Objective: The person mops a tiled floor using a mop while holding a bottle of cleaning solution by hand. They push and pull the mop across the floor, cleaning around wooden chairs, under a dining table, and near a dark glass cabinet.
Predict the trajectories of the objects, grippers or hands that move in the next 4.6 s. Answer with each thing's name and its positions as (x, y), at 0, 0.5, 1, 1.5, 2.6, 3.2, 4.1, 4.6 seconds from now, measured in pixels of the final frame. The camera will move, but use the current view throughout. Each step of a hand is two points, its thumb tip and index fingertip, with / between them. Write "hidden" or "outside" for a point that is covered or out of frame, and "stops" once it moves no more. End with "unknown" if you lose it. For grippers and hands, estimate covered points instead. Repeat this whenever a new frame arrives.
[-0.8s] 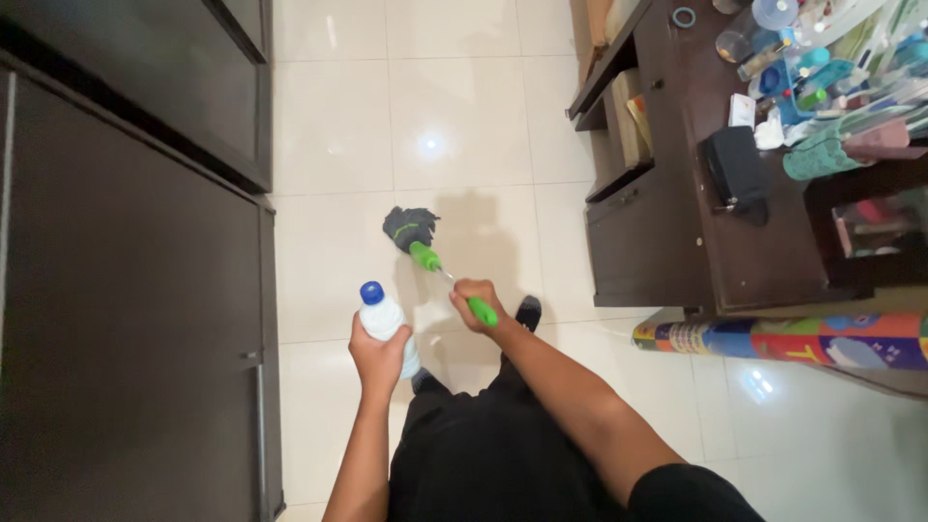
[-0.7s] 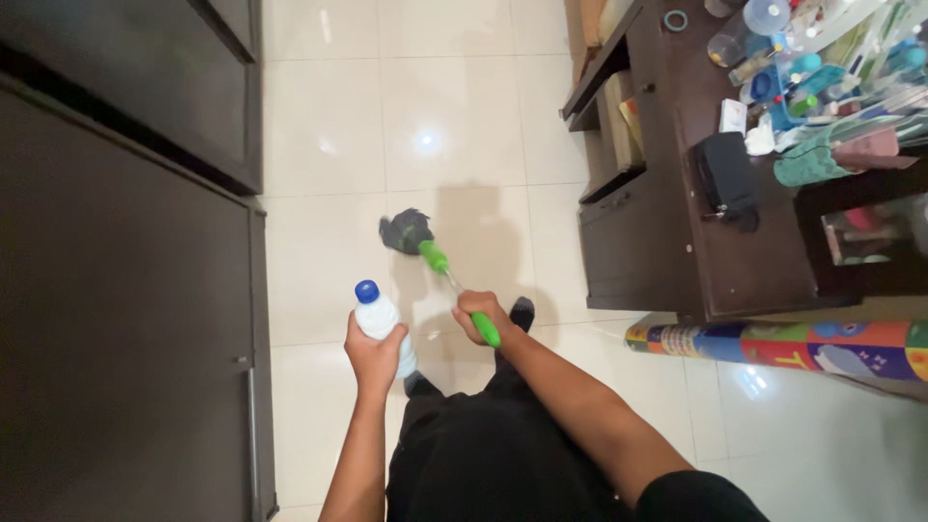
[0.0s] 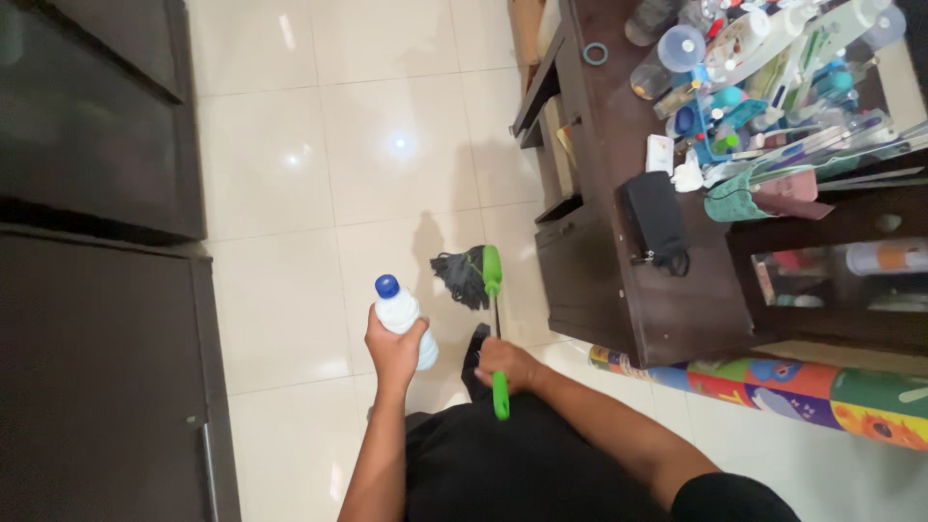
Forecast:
green-handled mop with dark strings: (493, 294) (527, 214) (528, 213) (529, 168) (531, 130) (572, 221) (512, 156) (505, 137)
white bottle with blue cap: (403, 320) (429, 310) (405, 322) (402, 325) (483, 276) (501, 175) (465, 246) (453, 256)
left hand: (423, 316)/(401, 302) (451, 309)/(429, 295) (425, 324)/(405, 306) (423, 327)/(406, 307) (503, 274)/(480, 260) (521, 177)/(501, 161) (482, 244)/(460, 232) (472, 255)/(451, 243)
right hand: (478, 373)/(493, 373) (508, 289)/(512, 287) (540, 178)/(539, 193) (558, 173)/(560, 193) (522, 207)/(532, 203) (584, 250)/(594, 264) (529, 215)/(534, 221) (507, 191)/(517, 196)

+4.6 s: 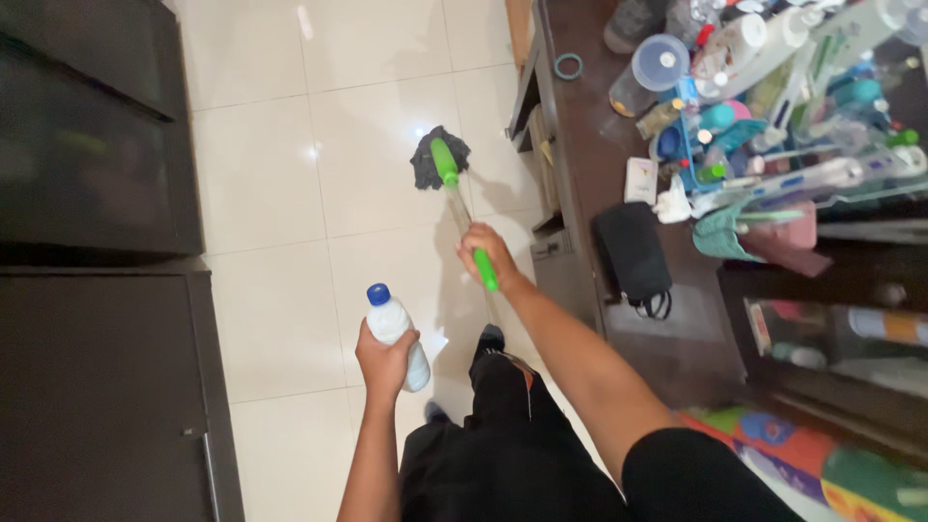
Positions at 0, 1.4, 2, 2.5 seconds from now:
green-handled mop with dark strings: (452, 187) (527, 403) (541, 430) (507, 382)
white bottle with blue cap: (393, 334) (445, 337) (433, 346) (410, 396)
left hand: (413, 331)/(393, 317) (464, 335)/(444, 323) (456, 346)/(428, 329) (432, 395)/(405, 376)
right hand: (459, 246)/(470, 252) (541, 423)/(565, 434) (559, 437)/(573, 455) (529, 404)/(534, 416)

